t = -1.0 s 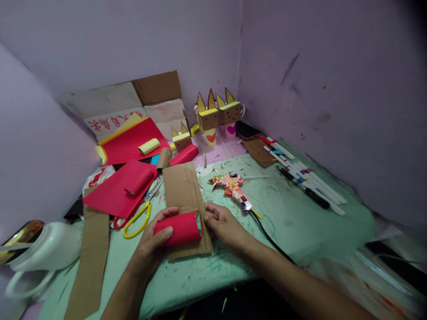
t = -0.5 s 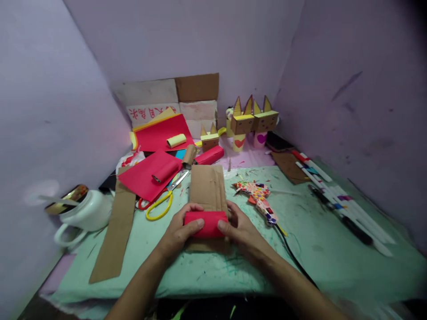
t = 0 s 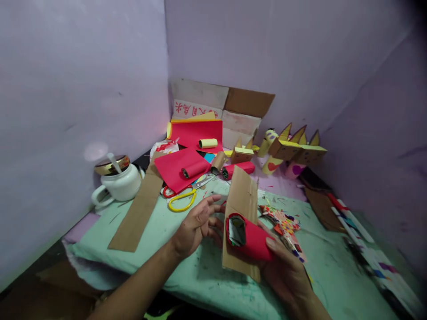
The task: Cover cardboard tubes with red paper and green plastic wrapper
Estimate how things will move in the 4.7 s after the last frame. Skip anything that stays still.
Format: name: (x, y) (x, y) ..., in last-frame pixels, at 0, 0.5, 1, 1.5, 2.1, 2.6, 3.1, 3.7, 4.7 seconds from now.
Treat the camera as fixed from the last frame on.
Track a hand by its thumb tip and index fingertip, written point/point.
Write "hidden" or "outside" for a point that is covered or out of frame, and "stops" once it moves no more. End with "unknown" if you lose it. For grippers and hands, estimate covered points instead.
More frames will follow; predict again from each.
red paper-covered tube: (250, 238) (245, 240) (266, 203) (278, 182) (280, 187) stops
cardboard piece with green printed side: (242, 217) (234, 215) (232, 217) (235, 218) (229, 221) (226, 221) (227, 218) (228, 235) (227, 246)
left hand: (212, 207)/(222, 198) (230, 230)/(233, 211) (222, 216)/(220, 203) (228, 206)/(223, 204) (221, 258)/(232, 242) (227, 260)/(232, 249) (225, 232)/(225, 239) (213, 264)/(232, 263) (215, 265)/(227, 261)
right hand: (266, 236)/(254, 221) (254, 238)/(254, 215) (261, 211)/(262, 190) (267, 199)/(269, 179) (243, 251)/(243, 222) (232, 258)/(223, 241) (235, 239)/(235, 249) (250, 275)/(227, 255) (242, 276)/(228, 256)

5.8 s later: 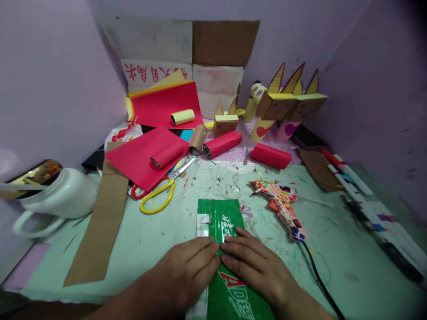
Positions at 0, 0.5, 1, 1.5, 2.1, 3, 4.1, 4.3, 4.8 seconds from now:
cardboard piece with green printed side: (224, 258) (224, 249) (226, 254) (227, 242) (228, 251) (226, 249) (227, 255) (222, 234) (223, 233)
left hand: (214, 275)/(223, 260) (217, 261)/(222, 256) (212, 253)/(220, 248) (221, 246)/(221, 238) (216, 246)/(219, 244) (217, 239)/(219, 241) (195, 242)/(212, 229) (189, 246)/(215, 225) (211, 279)/(222, 259)
right hand: (232, 264)/(218, 258) (229, 251)/(227, 252) (236, 254)/(226, 250) (233, 237)/(226, 234) (243, 247)/(234, 243) (230, 238)/(219, 242) (257, 248)/(242, 244) (252, 246)/(232, 229) (242, 271)/(229, 257)

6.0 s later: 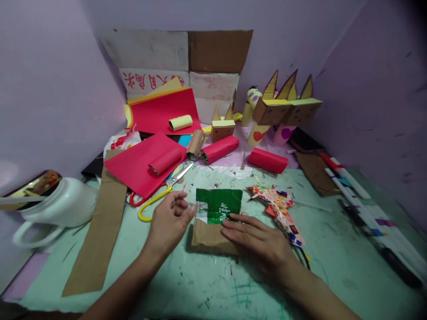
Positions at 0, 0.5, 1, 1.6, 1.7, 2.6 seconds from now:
cardboard piece with green printed side: (216, 224) (220, 226) (224, 260) (234, 287) (232, 270) (228, 264)
left hand: (197, 206)/(189, 200) (200, 210)/(193, 206) (218, 299)/(226, 299) (224, 306)/(244, 298) (218, 305)/(239, 293) (208, 295)/(208, 312)
right hand: (242, 238)/(222, 234) (246, 233)/(228, 230) (252, 303)/(237, 312) (256, 309)/(239, 319) (257, 311)/(232, 301) (251, 296)/(247, 301)

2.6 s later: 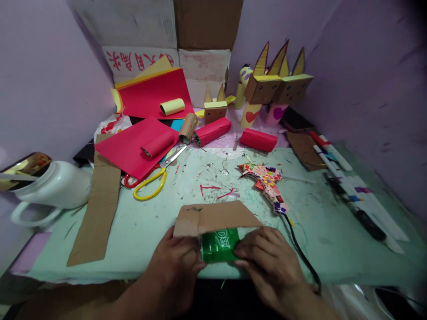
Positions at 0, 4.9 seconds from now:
cardboard piece with green printed side: (218, 231) (209, 189)
left hand: (199, 255)/(200, 269) (206, 214)/(208, 210)
right hand: (237, 254)/(234, 258) (222, 214)/(211, 206)

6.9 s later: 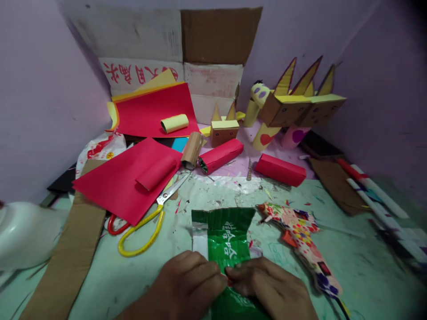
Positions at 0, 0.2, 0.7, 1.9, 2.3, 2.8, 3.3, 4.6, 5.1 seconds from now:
cardboard piece with green printed side: (224, 260) (225, 256) (226, 267) (225, 260) (219, 265) (221, 262) (222, 273) (226, 275) (227, 303)
left hand: (221, 291)/(228, 283) (220, 282)/(225, 280) (205, 297)/(219, 292) (195, 277)/(206, 271) (201, 282)/(207, 275) (209, 279)/(206, 282) (203, 279)/(208, 279) (220, 287)/(218, 302) outside/(226, 302)
right hand: (244, 282)/(238, 297) (242, 285)/(240, 291) (249, 297)/(238, 292) (247, 295)/(232, 273) (246, 282)/(226, 269) (238, 276)/(225, 272) (237, 277)/(231, 279) (240, 280)/(241, 291) outside/(247, 314)

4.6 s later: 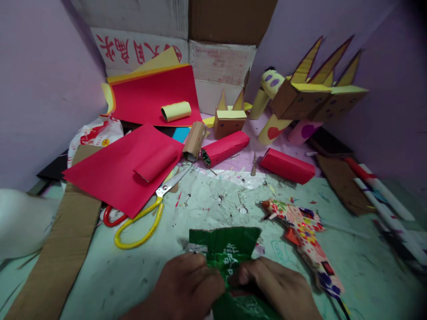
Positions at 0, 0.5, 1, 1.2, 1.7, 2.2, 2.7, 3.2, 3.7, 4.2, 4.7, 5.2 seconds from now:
cardboard piece with green printed side: (227, 271) (228, 301) outside outside (222, 293) (226, 285) (225, 278) (252, 273) (239, 315) outside (266, 301) (265, 317)
left hand: (221, 285)/(218, 298) outside/(228, 301) outside outside (204, 293)/(194, 286) (216, 277)/(209, 257) (208, 263)/(202, 264) (187, 303)/(212, 267) outside outside outside/(194, 302) outside
right hand: (241, 278)/(241, 287) outside/(249, 313) outside outside (273, 316)/(242, 310) (269, 285)/(243, 282) (256, 273)/(239, 275) (259, 298)/(261, 291) (249, 317)/(253, 314) outside outside/(252, 309) (270, 302)/(261, 294)

